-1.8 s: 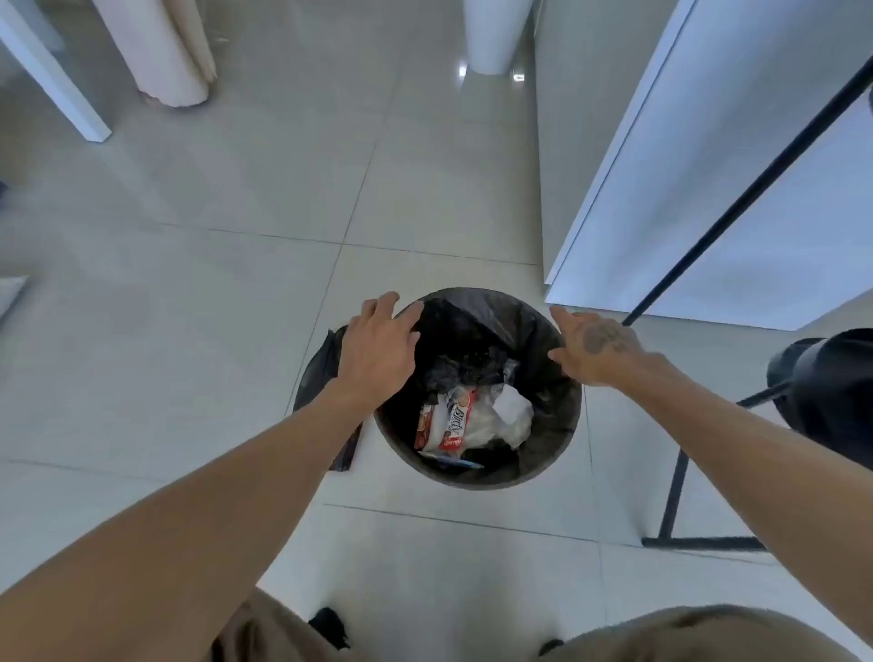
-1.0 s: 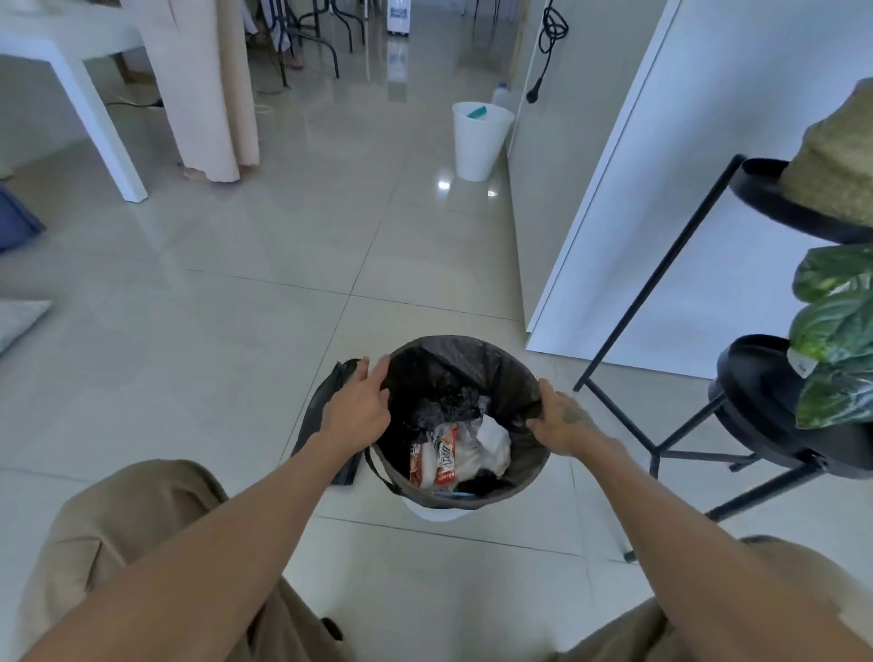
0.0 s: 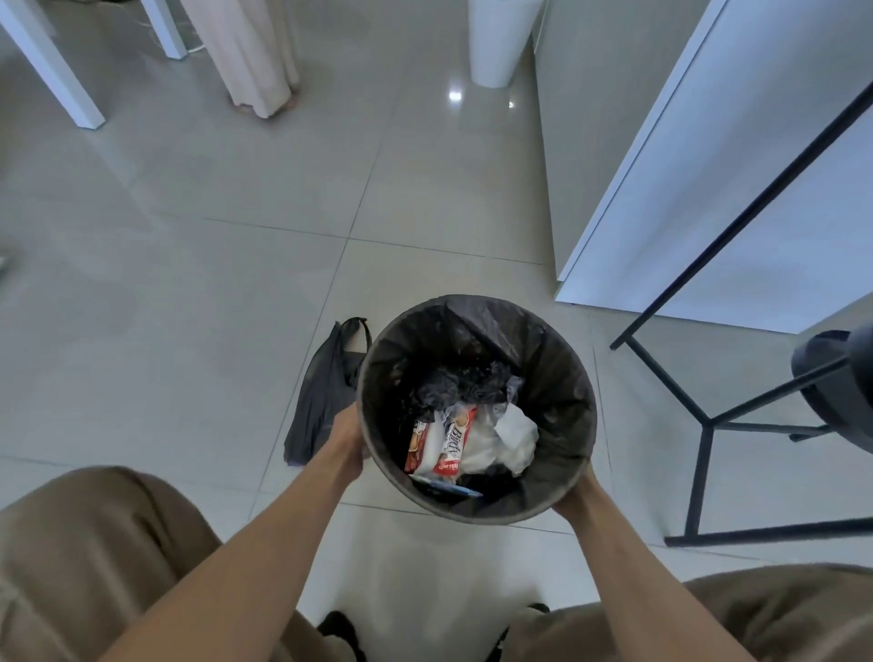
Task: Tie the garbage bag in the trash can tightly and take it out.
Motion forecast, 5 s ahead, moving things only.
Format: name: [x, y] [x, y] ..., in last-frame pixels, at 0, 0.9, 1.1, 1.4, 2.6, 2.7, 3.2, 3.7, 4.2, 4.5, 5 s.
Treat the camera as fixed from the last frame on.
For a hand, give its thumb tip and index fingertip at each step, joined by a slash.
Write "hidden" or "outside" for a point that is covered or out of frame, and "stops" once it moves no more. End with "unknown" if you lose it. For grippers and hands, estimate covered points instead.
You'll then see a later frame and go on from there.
filled black garbage bag: [477, 408] [472, 431] [460, 438] [452, 447] [459, 488] [472, 497] [473, 531] [465, 523] [459, 528] [452, 512] [468, 502]
left hand: [381, 405]/[396, 416] [355, 419]/[347, 419] [347, 420]/[333, 416] [321, 408]/[319, 418] [370, 286]/[375, 294] [385, 283]/[380, 308] [427, 299]/[443, 320] [478, 335]/[531, 292] [458, 371]/[474, 358] [465, 365]/[466, 339] [495, 381]/[508, 311]
right hand: [541, 450]/[527, 452] [603, 422]/[599, 416] [564, 441]/[563, 383] [555, 428]/[557, 355] [619, 325]/[610, 324] [634, 318]/[620, 333] [658, 347]/[637, 345] [595, 350]/[583, 319] [535, 393]/[584, 358] [529, 412]/[525, 393] [522, 378]/[523, 372]

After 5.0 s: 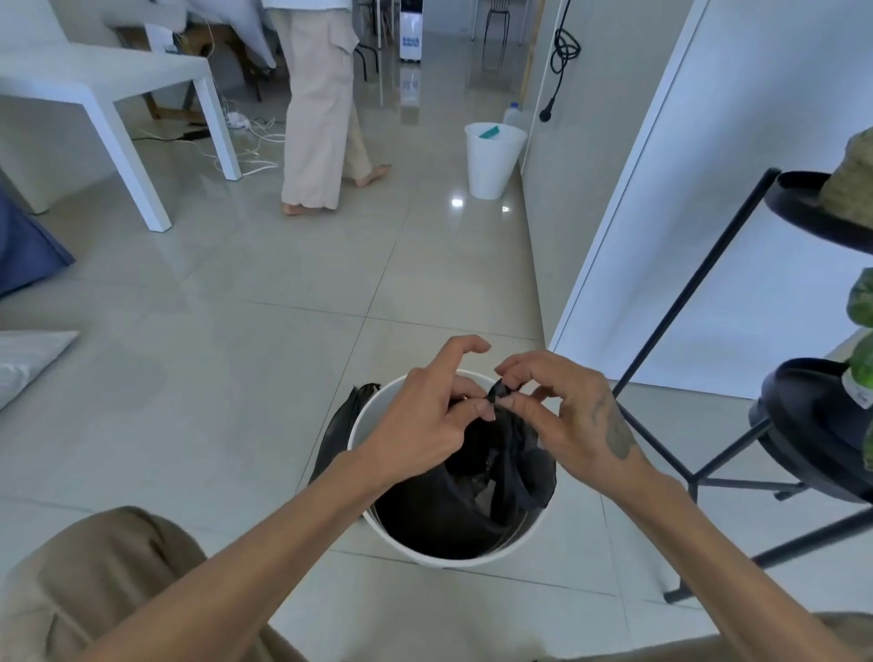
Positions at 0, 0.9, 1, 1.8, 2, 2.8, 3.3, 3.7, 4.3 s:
filled black garbage bag: [467, 485] [465, 482] [467, 482] [448, 488] [446, 484] [452, 464] [455, 473] [455, 468] [535, 415]
left hand: [485, 397]/[491, 348] [456, 436]/[469, 391] [456, 443]/[473, 404] [411, 457]/[411, 459] [405, 444]/[401, 464] [339, 362]/[327, 378] [324, 397]/[312, 406] [424, 406]/[393, 405] [524, 431]/[512, 375]
right hand: [502, 391]/[502, 388] [509, 406]/[517, 405] [497, 421]/[499, 435] [511, 448]/[509, 450] [514, 438]/[520, 459] [578, 343]/[584, 371] [591, 398]/[603, 422] [535, 383]/[547, 393] [587, 411]/[602, 374]

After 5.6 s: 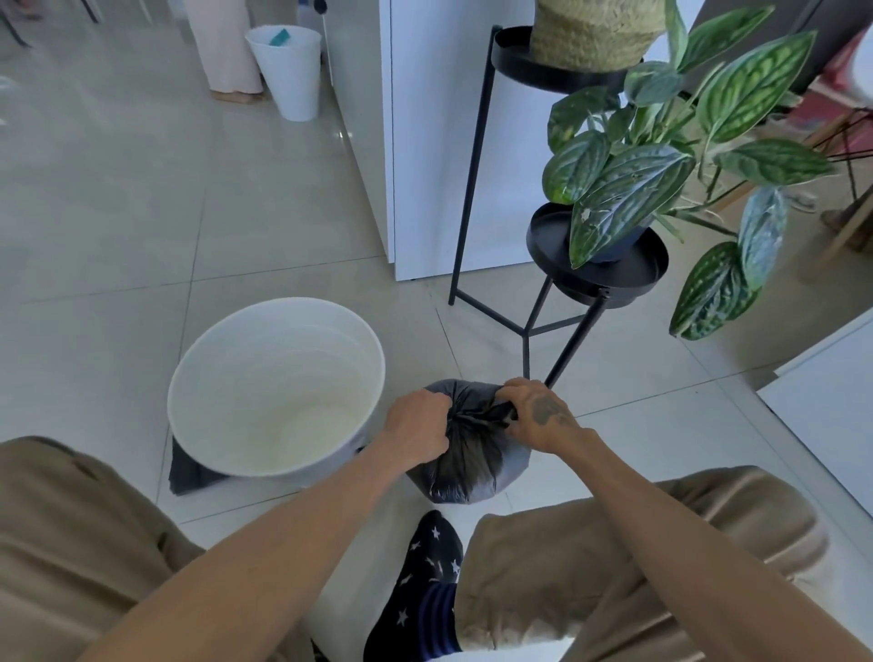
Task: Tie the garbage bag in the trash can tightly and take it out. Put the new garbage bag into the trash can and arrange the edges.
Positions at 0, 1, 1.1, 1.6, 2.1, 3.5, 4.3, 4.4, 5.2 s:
filled black garbage bag: [468, 444] [444, 439] stops
empty black garbage bag: [190, 471] [190, 471] [190, 471] [186, 414] [192, 428] [228, 331] [282, 315] [279, 317] [214, 340]
white plastic trash can: [278, 390] [278, 390] [283, 386] [306, 393] [317, 395] [273, 419] stops
left hand: [432, 430]/[436, 424] [194, 336]/[208, 340] [158, 345]/[172, 352] [187, 440]/[181, 444] [198, 464]/[188, 468] [251, 383]/[207, 328] [270, 425]/[259, 440] [254, 392]/[233, 424] [195, 314]/[216, 319]
right hand: [513, 425]/[497, 399] [356, 335]/[352, 309] [351, 329]/[347, 300] [354, 315]/[337, 299] [355, 318]/[336, 300] [253, 357]/[266, 333] [305, 320]/[305, 274] [306, 316]/[309, 273] [283, 363]/[224, 335]

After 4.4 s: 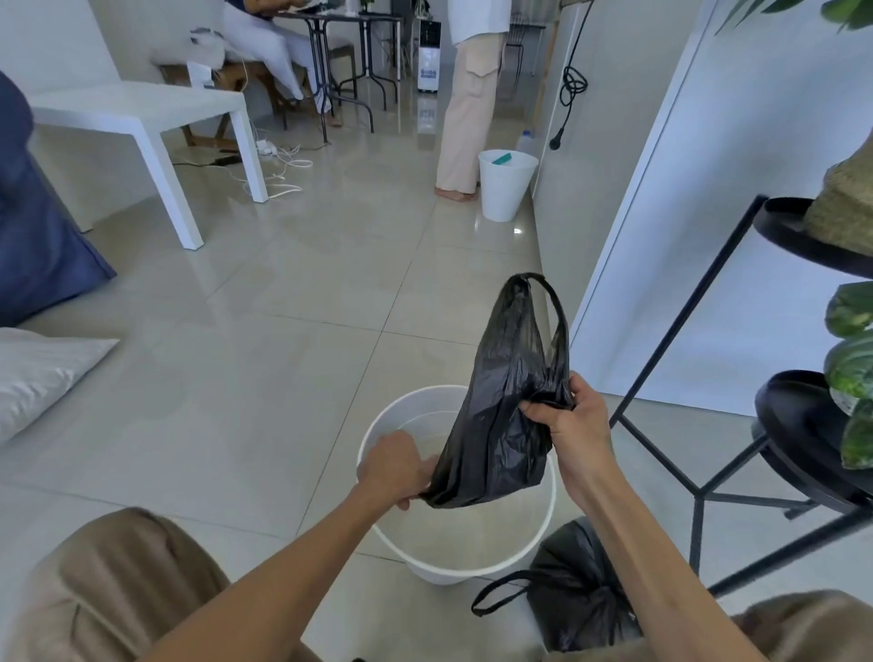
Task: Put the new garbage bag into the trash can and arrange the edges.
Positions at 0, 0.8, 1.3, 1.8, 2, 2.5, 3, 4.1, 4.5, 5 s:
empty black garbage bag: [502, 407] [459, 414] [460, 423] [457, 426] [457, 426] [456, 453] [466, 438] [468, 452] [464, 440] [470, 456]
left hand: [439, 457]/[414, 479] [435, 380]/[447, 389] [439, 393]/[436, 385] [425, 405]/[418, 386] [429, 402]/[424, 387] [457, 405]/[454, 414] [357, 394]/[346, 381] [397, 448]/[406, 401] [449, 447]/[448, 435] [394, 463]/[409, 445]
right hand: [521, 412]/[534, 375] [487, 447]/[456, 407] [491, 391]/[491, 386] [547, 403]/[546, 401] [557, 382]/[574, 379] [523, 423]/[535, 386] [583, 422]/[596, 409] [503, 390]/[510, 368] [481, 456]/[503, 467] [561, 483]/[554, 405]

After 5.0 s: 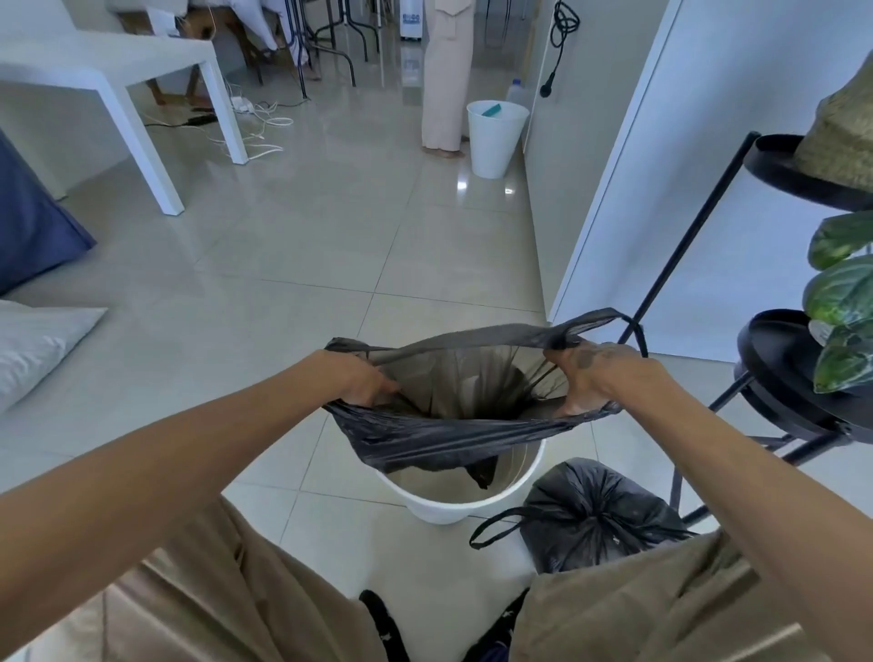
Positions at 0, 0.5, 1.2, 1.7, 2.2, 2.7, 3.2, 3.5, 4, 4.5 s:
empty black garbage bag: [464, 400] [466, 410] [446, 403] [445, 395] [434, 411] [449, 404] [455, 404] [457, 417] [447, 414] [447, 412]
left hand: [390, 410]/[405, 394] [442, 392]/[463, 376] [393, 384]/[399, 338] [394, 378]/[373, 315] [378, 403]/[369, 345] [339, 396]/[357, 357] [344, 407]/[359, 357] [351, 424]/[371, 358] [414, 376]/[424, 360] [411, 386]/[415, 384]
right hand: [551, 421]/[544, 351] [483, 364]/[483, 342] [525, 412]/[527, 424] [486, 407]/[528, 386] [491, 425]/[501, 395] [542, 394]/[560, 386] [565, 417]/[565, 386] [565, 419]/[549, 364] [526, 392]/[539, 343] [511, 388]/[512, 384]

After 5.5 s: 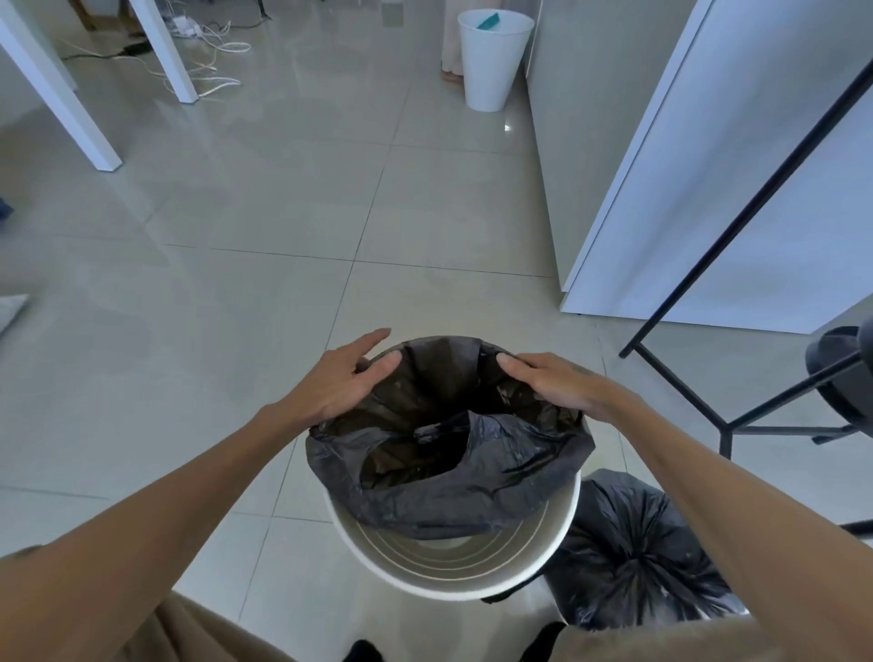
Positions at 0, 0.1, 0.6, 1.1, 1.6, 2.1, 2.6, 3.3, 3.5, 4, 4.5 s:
empty black garbage bag: [447, 437] [450, 439] [451, 460] [450, 476] [448, 481] [446, 464] [446, 417] [445, 412] [446, 411] [442, 416] [472, 439]
white plastic trash can: [453, 478] [454, 480] [459, 526] hidden hidden hidden hidden hidden hidden hidden outside
left hand: [397, 351]/[394, 328] [381, 347]/[379, 334] [369, 421]/[355, 368] [365, 552]/[345, 468] [381, 612]/[376, 577] [396, 643]/[407, 569] [398, 520]/[390, 515] [407, 490]/[376, 440] [410, 500]/[371, 426] [382, 462]/[318, 450] [364, 416]/[344, 421]
right hand: [496, 354]/[495, 371] [513, 349]/[505, 369] [557, 430]/[555, 386] [571, 546]/[559, 502] [594, 584]/[569, 557] [579, 566]/[539, 509] [506, 473]/[519, 473] [501, 528]/[516, 451] [506, 535]/[517, 455] [562, 431]/[552, 400] [456, 544]/[488, 533]

